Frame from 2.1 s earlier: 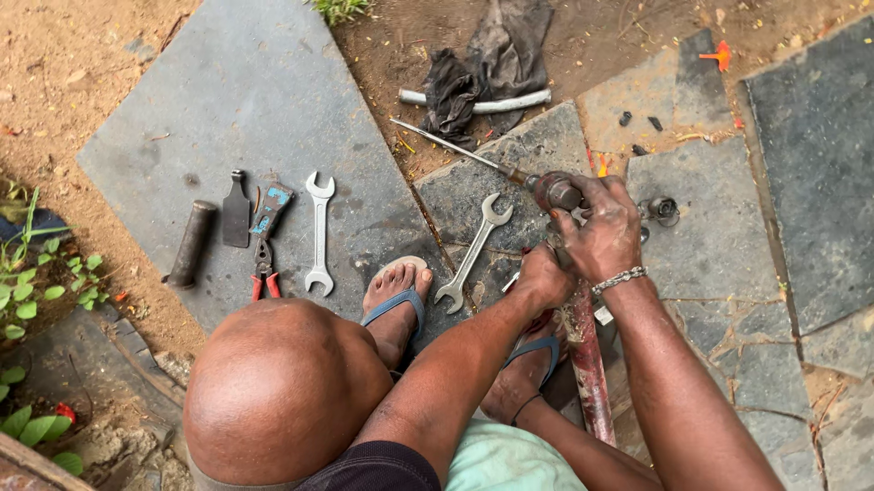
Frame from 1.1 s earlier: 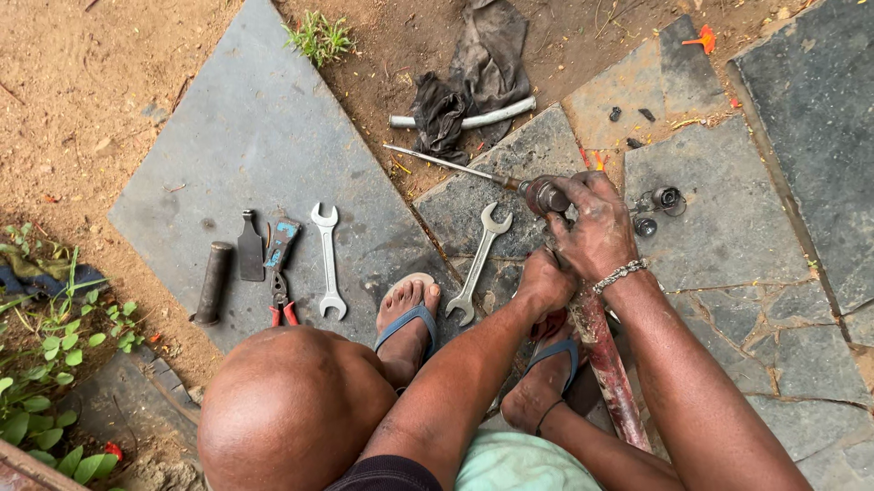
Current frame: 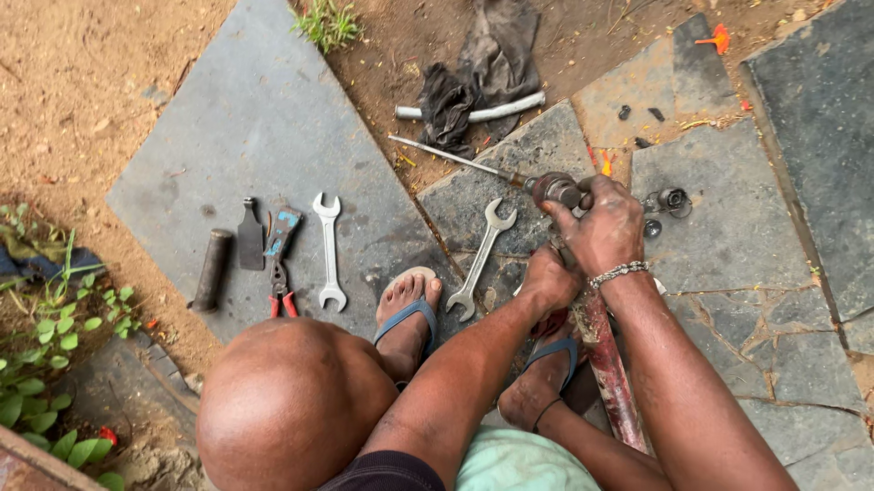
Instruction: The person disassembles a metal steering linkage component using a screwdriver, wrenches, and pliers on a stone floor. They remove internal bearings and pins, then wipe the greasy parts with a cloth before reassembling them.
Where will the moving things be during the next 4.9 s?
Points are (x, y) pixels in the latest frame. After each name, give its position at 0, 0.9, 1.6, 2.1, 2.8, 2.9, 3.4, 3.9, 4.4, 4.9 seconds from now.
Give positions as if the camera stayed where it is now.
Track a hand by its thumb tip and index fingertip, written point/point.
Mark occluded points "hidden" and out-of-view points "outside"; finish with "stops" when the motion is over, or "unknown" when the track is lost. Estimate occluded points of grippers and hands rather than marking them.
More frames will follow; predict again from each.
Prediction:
left hand: (587, 272)/(582, 261) (586, 268)/(578, 257) (580, 275)/(577, 270) (584, 273)/(579, 254) (582, 273)/(577, 253) (579, 274)/(574, 262) (576, 277)/(576, 269) stops
right hand: (553, 211)/(582, 190) (554, 215)/(567, 178) (550, 214)/(585, 187) (552, 218)/(564, 177) (546, 215)/(572, 177) (547, 216)/(577, 196) (547, 218)/(570, 183) (550, 214)/(571, 183) (547, 213)/(574, 186) (552, 217)/(565, 179)

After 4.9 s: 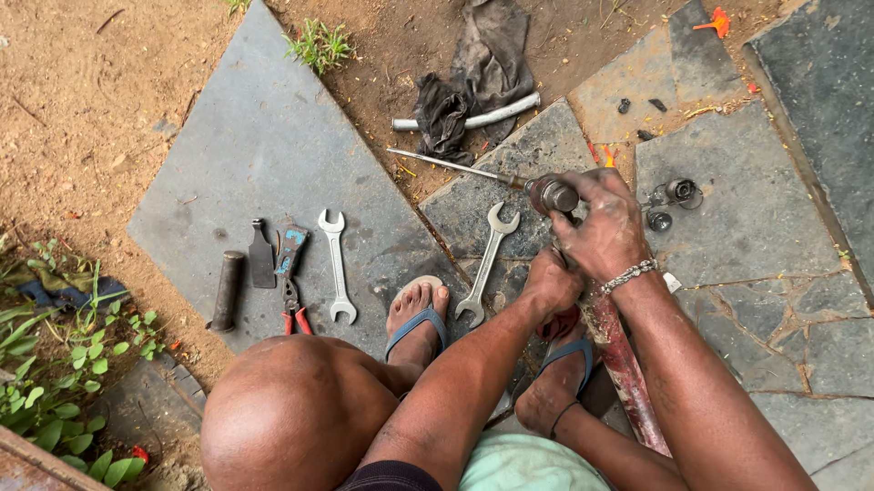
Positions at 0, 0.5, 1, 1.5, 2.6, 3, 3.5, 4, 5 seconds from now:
round metal cap: (560, 196) (558, 200) (559, 201) (560, 199) (550, 201) (554, 201) (583, 190) (591, 190) (558, 207)
right hand: (556, 216)/(566, 177) (553, 218)/(565, 178) (552, 216)/(578, 189) (551, 221)/(575, 176) (555, 222)/(549, 180) (549, 223)/(554, 180) (593, 199)/(592, 171) (613, 196)/(595, 171) (546, 225)/(562, 190)

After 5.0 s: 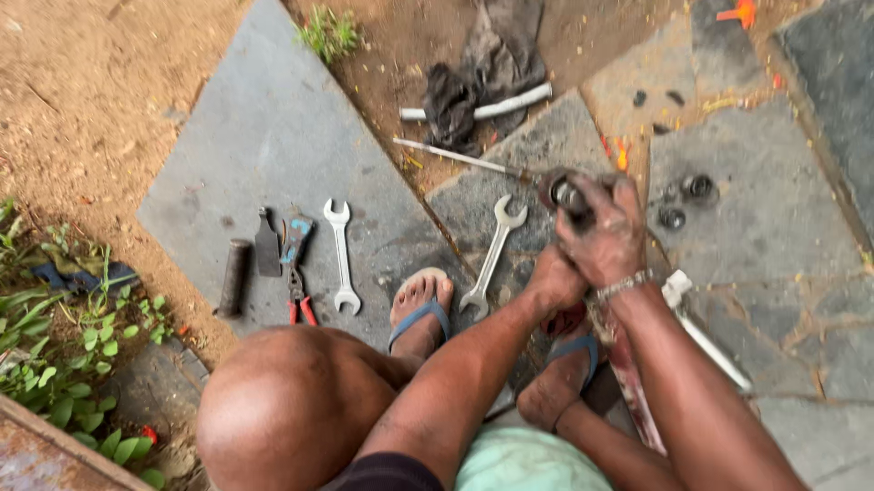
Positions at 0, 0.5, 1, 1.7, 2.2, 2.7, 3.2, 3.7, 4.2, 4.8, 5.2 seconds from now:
round metal cap: (572, 198) (612, 191) (582, 192) (639, 191) (644, 204) (647, 211) (717, 292) (791, 364) (743, 275) (704, 220) (682, 203)
worn red steering linkage rod: (610, 327) (614, 325) (609, 324) (609, 321) (604, 321) (599, 315) (600, 326) (593, 326) (591, 307) (584, 294) (584, 294)
left hand: (598, 265)/(597, 263) (604, 267)/(592, 262) (593, 273)/(586, 275) (600, 268)/(583, 275) (605, 264)/(593, 251) (603, 261)/(593, 246) (604, 271)/(559, 257) (588, 258)/(554, 261) (586, 257)/(562, 248) (459, 195)/(455, 198) (428, 155)/(431, 154)
right hand: (560, 216)/(577, 180) (592, 195)/(611, 166) (569, 202)/(596, 172) (669, 194)/(640, 178) (671, 213)/(653, 186) (677, 224)/(656, 188) (755, 313)/(724, 260) (829, 399)/(805, 332) (732, 305)/(748, 252) (696, 240)/(707, 222) (678, 222)/(678, 205)

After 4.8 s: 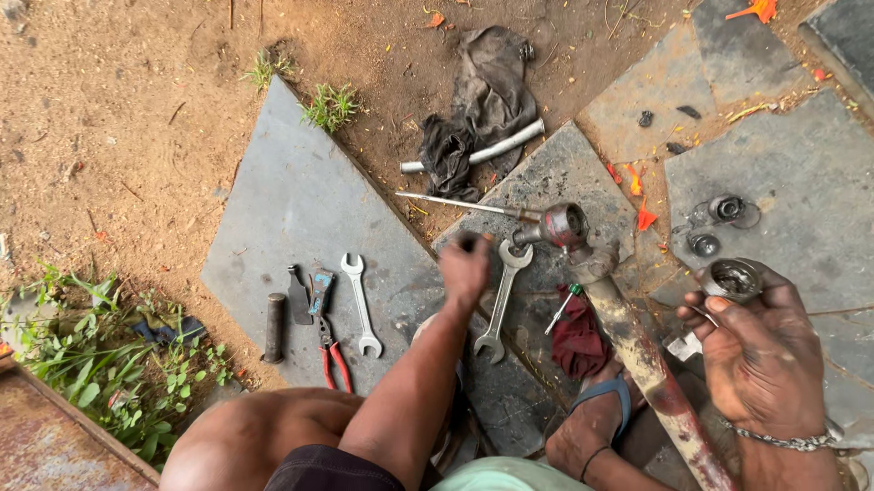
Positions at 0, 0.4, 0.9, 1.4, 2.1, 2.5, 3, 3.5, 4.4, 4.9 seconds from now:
round metal cap: (732, 280) (705, 258) (702, 248) (671, 264) (636, 272) (594, 365) (559, 417) (499, 353) (528, 363) (553, 377)
long brown-handled screwdriver: (475, 206) (475, 206) (344, 244) (273, 270) stops
crumpled dark greasy rag: (447, 157) (447, 157) (447, 157) (423, 150) (400, 172) (498, 458) outside (642, 431) (517, 480) (552, 409)
left hand: (483, 238)/(482, 240) (451, 203)/(457, 200) (350, 247)/(349, 240) (416, 165)/(396, 138) (389, 131)/(414, 140) (506, 347)/(508, 325) (558, 425)/(532, 347) (459, 291)/(530, 361) (528, 314)/(554, 368) (567, 396)/(552, 360)
right hand: (721, 302)/(738, 281) (699, 280)/(702, 261) (692, 265)/(690, 255) (662, 287)/(668, 261) (622, 297)/(633, 250) (606, 402)/(574, 349) outside/(531, 423) (674, 390)/(666, 364) (557, 430)/(553, 406) (577, 378)/(606, 340)

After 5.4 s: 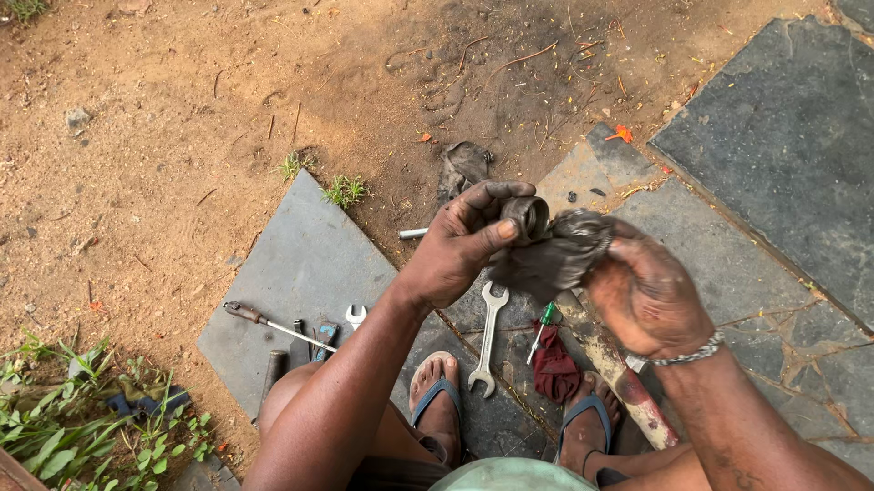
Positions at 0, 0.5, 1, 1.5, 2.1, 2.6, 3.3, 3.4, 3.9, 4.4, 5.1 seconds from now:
round metal cap: (524, 220) (519, 229) (523, 231) (532, 239) (541, 244) (514, 219) (521, 247) (527, 254) (534, 242) (541, 250) (535, 237)
crumpled dark greasy rag: (557, 255) (585, 286) (549, 289) (612, 235) (553, 323) (577, 255) (559, 260) (554, 261) (556, 305) (562, 263) (548, 318)
left hand: (519, 228)/(531, 191) (486, 205)/(539, 208) (500, 220)/(537, 199) (519, 258)/(545, 213) (533, 272)/(550, 227) (492, 218)/(515, 189) (502, 211)/(523, 246) (516, 222)/(532, 254) (538, 258)/(541, 225) (525, 232)/(549, 237) (541, 251)/(543, 214)
right hand: (610, 240)/(580, 225) (611, 254)/(613, 222) (569, 270)/(571, 240) (561, 264)/(553, 242) (575, 264)/(550, 258) (627, 240)/(612, 212) (556, 266)/(557, 242) (547, 268)/(545, 248) (561, 255)/(567, 245) (549, 268)/(549, 248) (556, 275)/(532, 260)

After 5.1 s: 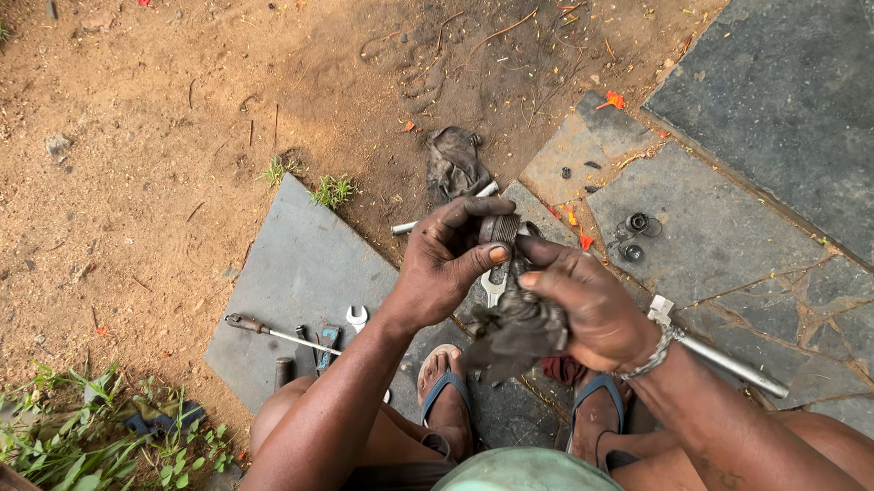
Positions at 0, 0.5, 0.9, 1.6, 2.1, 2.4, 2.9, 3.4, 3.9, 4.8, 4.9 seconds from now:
round metal cap: (501, 236) (465, 214) (471, 218) (482, 236) (486, 256) (488, 261) (483, 227) (491, 260) (494, 245) (484, 242) (486, 246)
crumpled dark greasy rag: (520, 321) (546, 276) (521, 244) (528, 240) (511, 235) (509, 239) (529, 280) (515, 256) (519, 309) (560, 276) (558, 278)
left hand: (508, 250)/(508, 211) (447, 220)/(460, 189) (445, 213)/(472, 209) (448, 217)/(494, 208) (475, 216)/(494, 261) (495, 232)/(499, 263) (483, 242)/(488, 208) (480, 224)/(502, 247) (504, 257)/(501, 226) (449, 218)/(490, 234) (450, 219)/(489, 241)
right hand: (525, 274)/(500, 260) (581, 254)/(543, 201) (551, 248)/(539, 216) (556, 247)/(539, 226) (515, 275)/(505, 254) (526, 295)/(502, 267) (556, 249)/(535, 244) (526, 292)/(512, 258) (516, 290)/(517, 247) (558, 269)/(560, 237) (539, 272)/(541, 243)

